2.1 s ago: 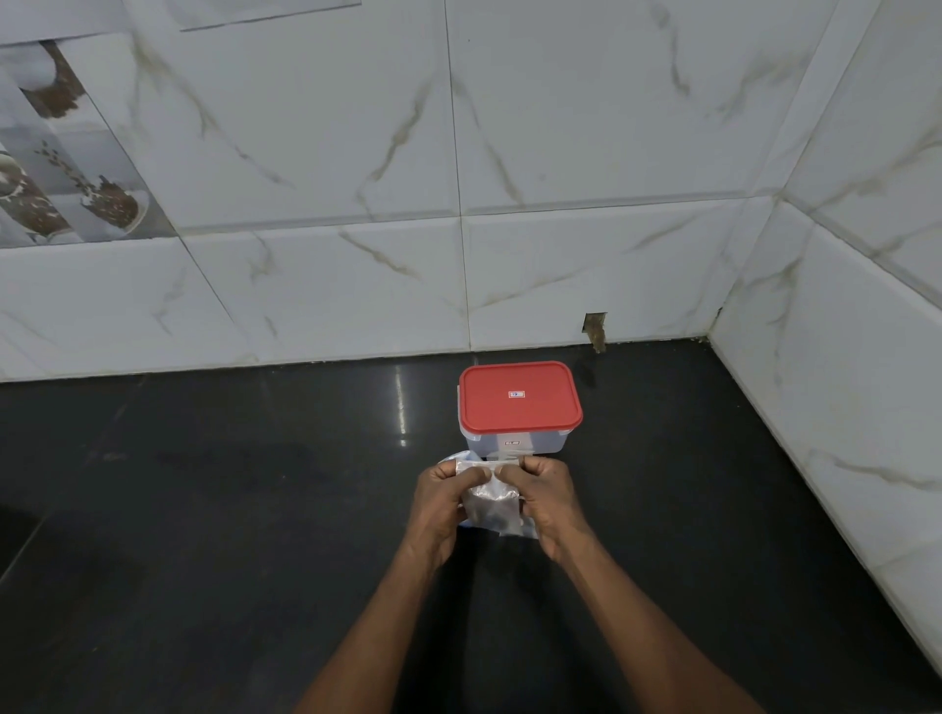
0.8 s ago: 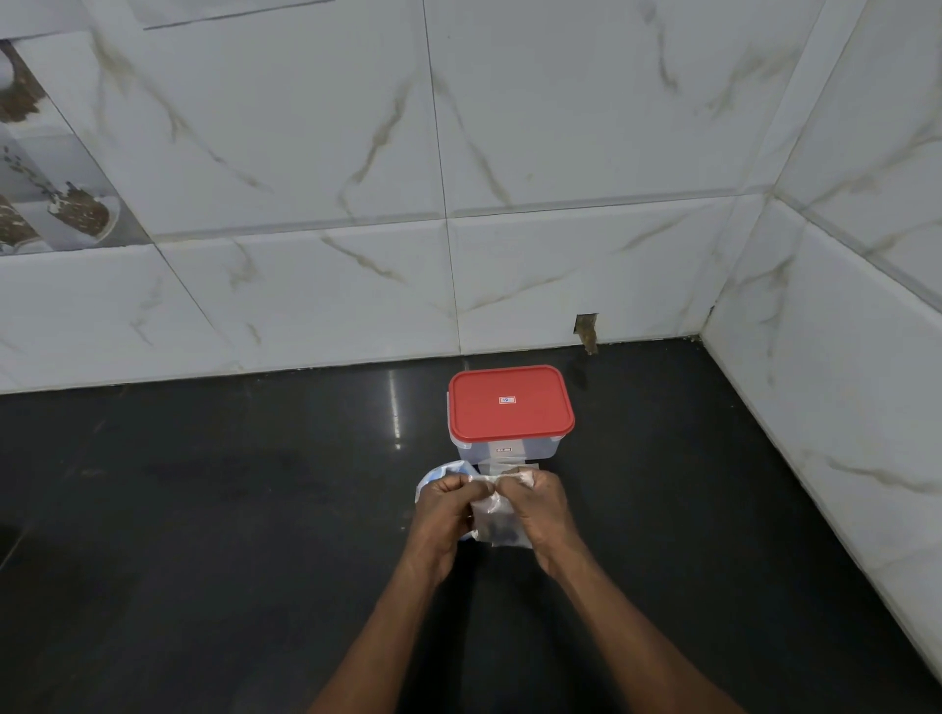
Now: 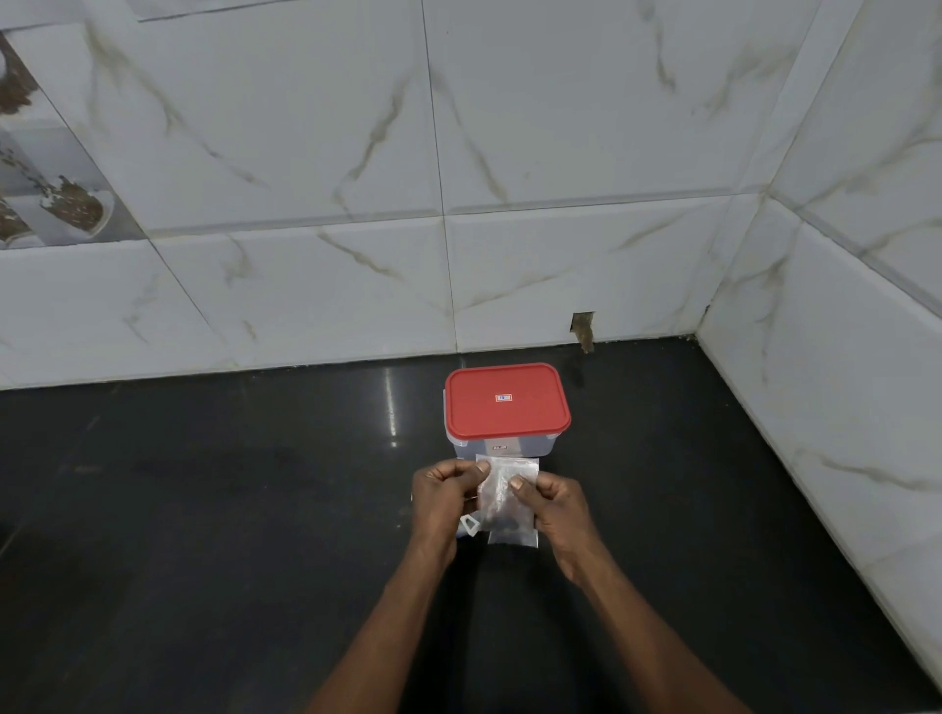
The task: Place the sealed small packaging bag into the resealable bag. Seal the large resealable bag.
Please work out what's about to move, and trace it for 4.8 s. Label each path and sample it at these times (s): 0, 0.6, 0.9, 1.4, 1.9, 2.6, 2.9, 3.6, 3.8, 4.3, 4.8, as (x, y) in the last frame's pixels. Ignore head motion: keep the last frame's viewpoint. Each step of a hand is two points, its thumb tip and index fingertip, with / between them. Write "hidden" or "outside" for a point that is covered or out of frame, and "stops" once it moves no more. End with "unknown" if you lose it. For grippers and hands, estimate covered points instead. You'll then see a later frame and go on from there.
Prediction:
small clear packaging bag: (508, 493) (564, 469) (533, 501) (521, 534) stops
white plastic measuring spoon: (469, 523) (469, 523) (469, 523) (449, 506) (583, 482) (580, 495) stops
large clear resealable bag with blue zipper: (465, 515) (465, 515) (430, 498) (419, 494) (409, 497) (404, 490) (407, 513) (423, 568) (418, 579) (395, 610) (339, 584)
left hand: (486, 470)/(489, 475) (416, 500)/(412, 495) (437, 488)/(423, 487) (436, 495)/(424, 494) (431, 488)/(424, 488) (409, 487)/(407, 498) (431, 484)/(423, 485) (427, 499)/(426, 495) (440, 496)/(434, 494) (427, 502)/(427, 493) (373, 507)/(390, 494)
right hand: (512, 485)/(502, 479) (571, 475)/(562, 494) (515, 509)/(534, 473) (472, 521)/(472, 527) (594, 510)/(591, 505) (507, 484)/(504, 503) (480, 454)/(479, 472) (485, 491)/(491, 474) (491, 492)/(488, 472) (478, 497)/(486, 494) (463, 489)/(465, 478)

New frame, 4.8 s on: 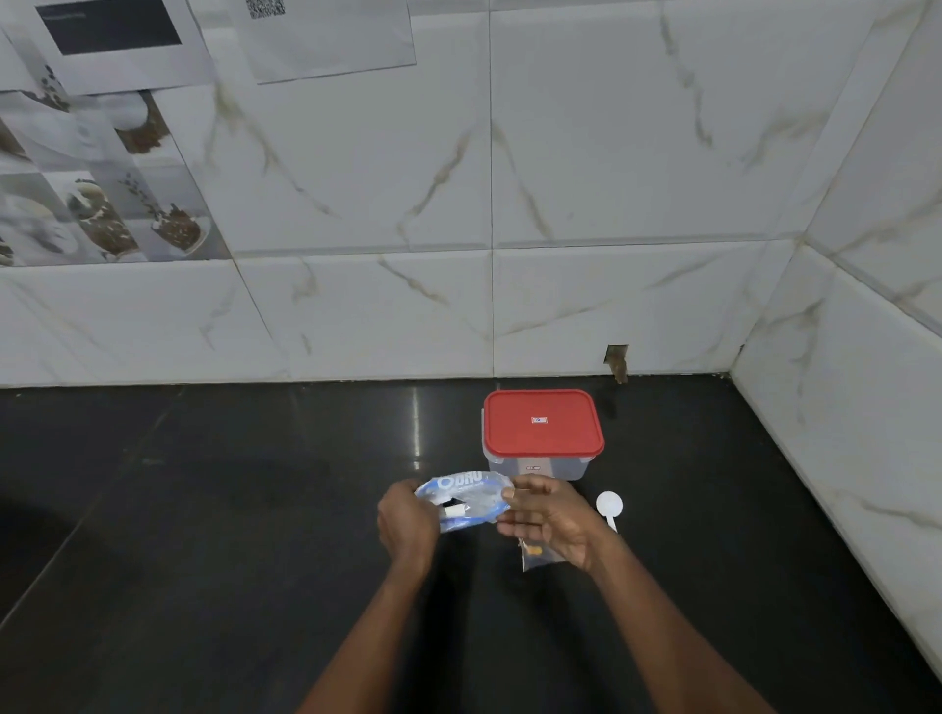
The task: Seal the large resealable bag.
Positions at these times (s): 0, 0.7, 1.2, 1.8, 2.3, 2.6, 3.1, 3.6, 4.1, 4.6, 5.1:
large clear resealable bag with blue zipper: (464, 499) (484, 490) (483, 496) (478, 475) (498, 445) (497, 450) (519, 443) (520, 439) (520, 447) (522, 455) (515, 447)
left hand: (414, 512)/(430, 501) (457, 495)/(463, 487) (439, 496)/(449, 487) (434, 461)/(448, 467) (473, 440)/(481, 459) (494, 473)/(495, 479) (479, 451)/(460, 454) (469, 445)/(472, 436) (467, 453)/(464, 437) (471, 450)/(475, 422) (453, 451)/(453, 437)
right hand: (501, 500)/(502, 490) (508, 478)/(509, 483) (522, 484)/(523, 482) (514, 470)/(508, 476) (547, 463)/(544, 465) (550, 463)/(544, 465) (572, 468)/(564, 464) (558, 477)/(555, 467) (566, 469)/(557, 464) (572, 469)/(562, 459) (560, 474)/(556, 462)

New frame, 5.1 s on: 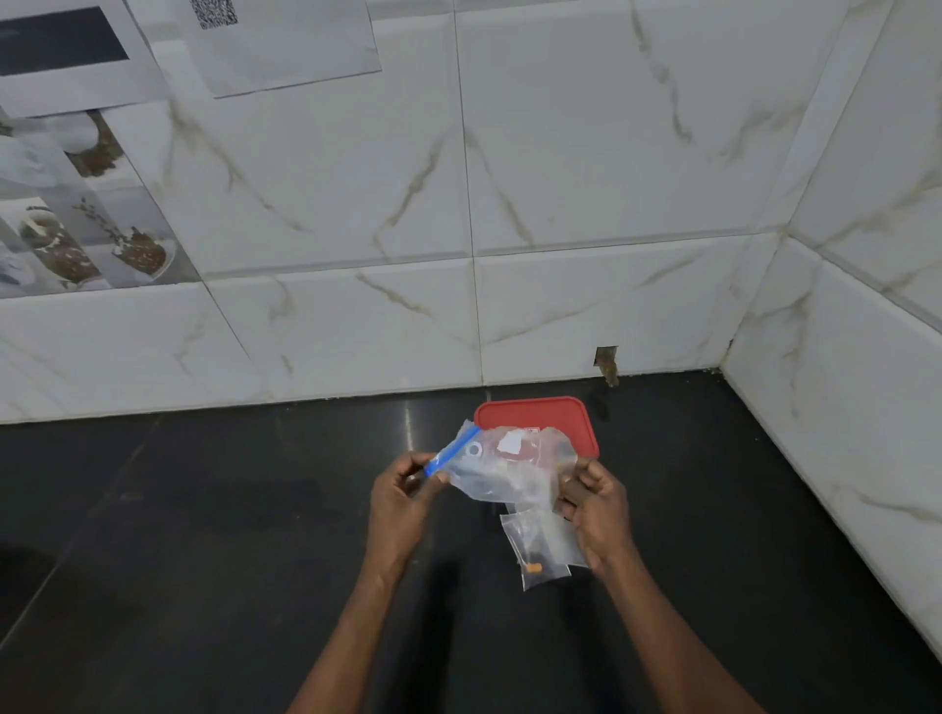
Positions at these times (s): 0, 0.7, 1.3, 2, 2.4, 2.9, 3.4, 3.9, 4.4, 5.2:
large clear resealable bag with blue zipper: (508, 464) (467, 507) (480, 490) (480, 480) (482, 482) (486, 502) (476, 490) (468, 497) (478, 515) (475, 520)
left hand: (443, 473)/(442, 458) (455, 453)/(453, 422) (442, 448)/(453, 448) (447, 441)/(452, 441) (479, 458)/(476, 440) (477, 472)/(479, 469) (448, 462)/(456, 463) (439, 464)/(440, 464) (460, 493)/(453, 498) (443, 477)/(441, 446)
right hand: (556, 488)/(551, 477) (506, 470)/(498, 469) (513, 480)/(505, 480) (527, 450)/(530, 444) (500, 442)/(496, 436) (507, 457)/(500, 439) (522, 466)/(514, 468) (508, 492)/(503, 471) (544, 470)/(542, 473) (523, 460)/(520, 439)

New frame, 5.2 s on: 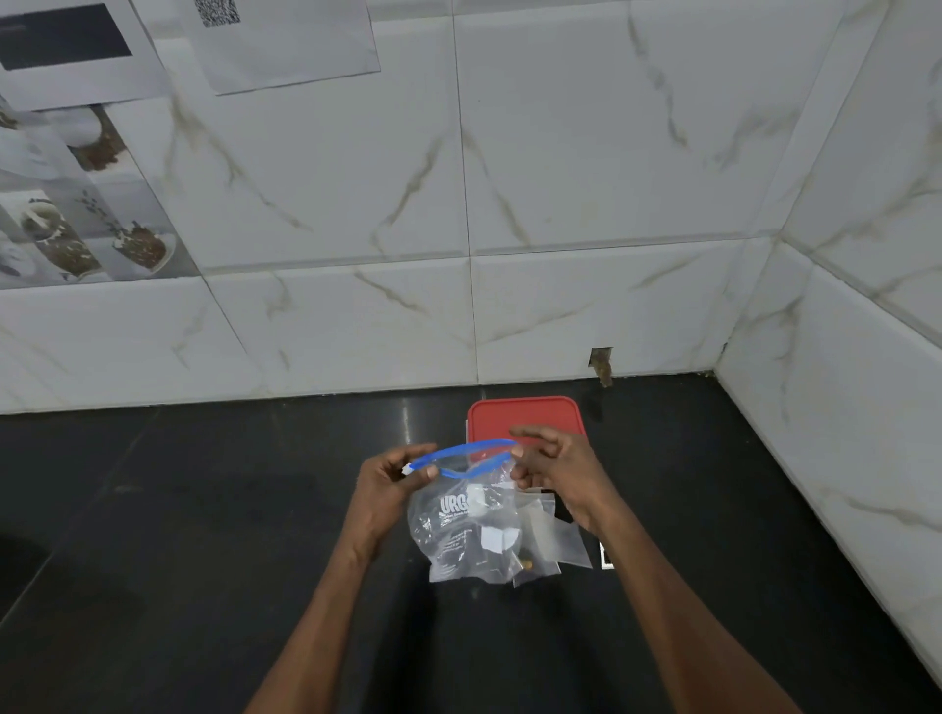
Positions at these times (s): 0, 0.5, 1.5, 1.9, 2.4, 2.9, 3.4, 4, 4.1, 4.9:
large clear resealable bag with blue zipper: (465, 515) (462, 518) (461, 480) (468, 482) (480, 458) (513, 464) (514, 465) (520, 455) stops
left hand: (435, 472)/(433, 442) (433, 475)/(439, 459) (446, 477)/(446, 455) (446, 501)/(438, 482) (430, 486)/(431, 475) (468, 492)/(465, 472) (453, 505)/(453, 477) (463, 488)/(464, 471) (466, 490)/(465, 471) (478, 498)/(473, 472)
right hand: (514, 457)/(511, 436) (520, 455)/(518, 462) (466, 427)/(461, 425) (491, 410)/(490, 415) (543, 424)/(548, 419) (559, 473)/(550, 489) (581, 439)/(581, 446) (540, 499)/(562, 471) (544, 507)/(561, 479) (572, 489)/(565, 486)

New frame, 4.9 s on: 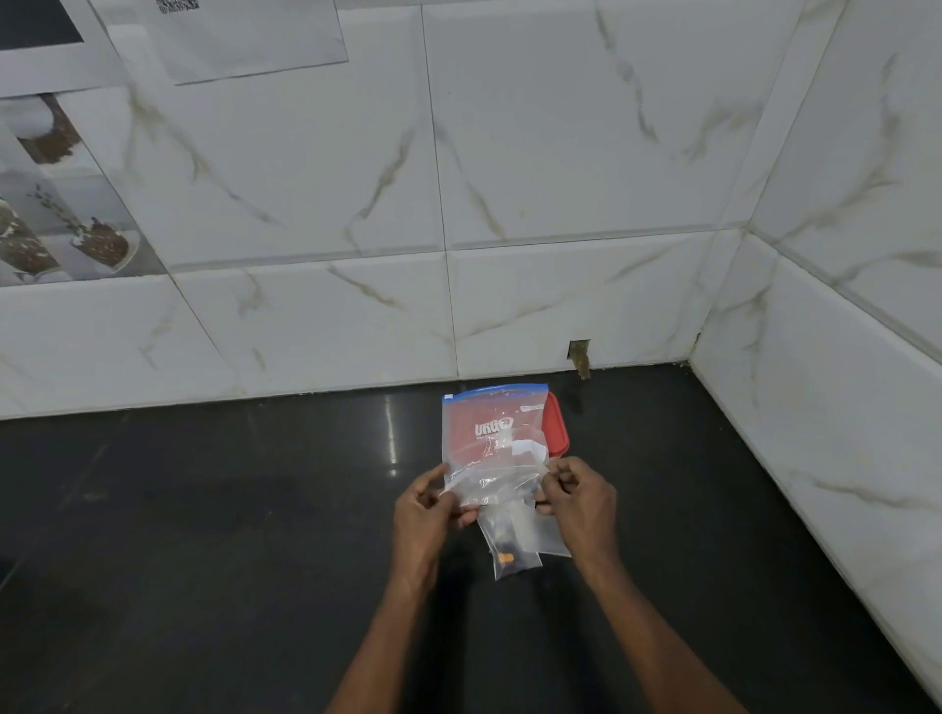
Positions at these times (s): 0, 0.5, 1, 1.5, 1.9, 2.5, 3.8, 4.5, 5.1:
large clear resealable bag with blue zipper: (496, 445) (500, 440) (502, 448) (494, 449) (504, 449) (497, 458) (501, 473) (498, 439) (489, 455)
left hand: (458, 493)/(452, 467) (452, 489)/(456, 465) (456, 486)/(462, 497) (454, 496)/(458, 495) (478, 497)/(476, 485) (458, 490)/(461, 485) (435, 421)/(435, 424) (434, 338)/(423, 306) (431, 425)/(436, 416)
right hand: (551, 480)/(544, 477) (565, 475)/(550, 466) (560, 476)/(561, 477) (567, 484)/(570, 474) (483, 507)/(481, 524) (523, 495)/(513, 513) (579, 443)/(568, 439) (531, 399)/(532, 400) (543, 422)/(541, 413)

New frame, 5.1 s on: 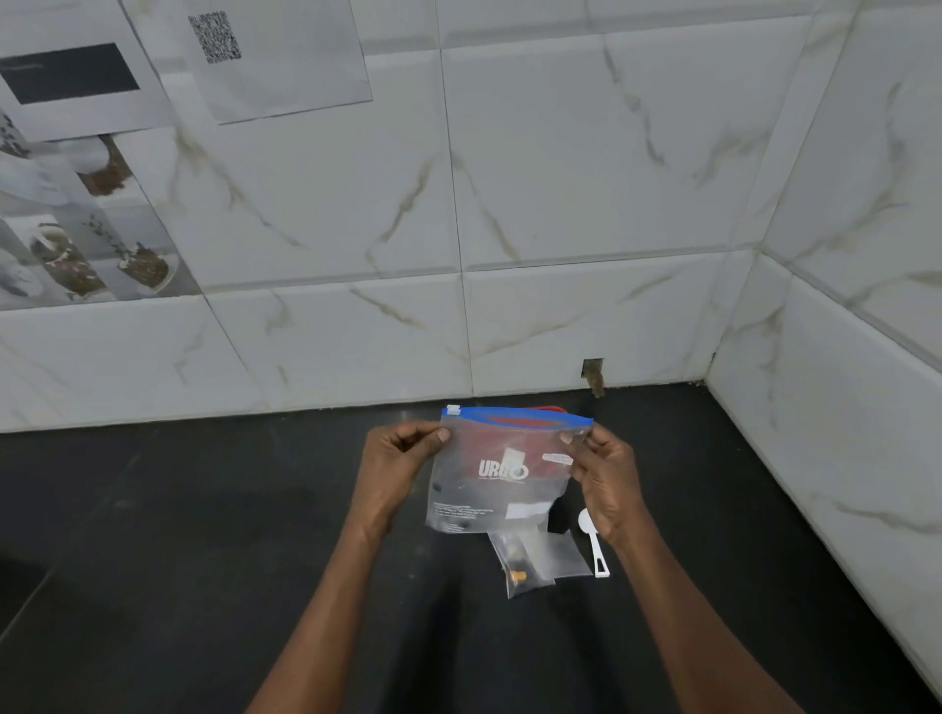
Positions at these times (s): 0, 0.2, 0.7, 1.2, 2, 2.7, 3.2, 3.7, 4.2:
large clear resealable bag with blue zipper: (500, 470) (503, 468) (493, 488) (503, 481) (514, 484) (496, 481) (478, 484) (472, 474) (453, 471)
left hand: (445, 439)/(450, 431) (440, 442)/(447, 438) (436, 444)/(438, 438) (449, 434)/(458, 447) (469, 434)/(479, 439) (436, 431)/(452, 438) (435, 429)/(438, 428) (417, 418)/(420, 422) (395, 422)/(404, 413)
right hand: (554, 438)/(552, 429) (553, 440)/(551, 430) (544, 438)/(542, 433) (556, 414)/(554, 410) (463, 429)/(467, 429) (551, 442)/(549, 423) (534, 463)/(532, 455) (530, 476)/(531, 476) (498, 490)/(500, 474)

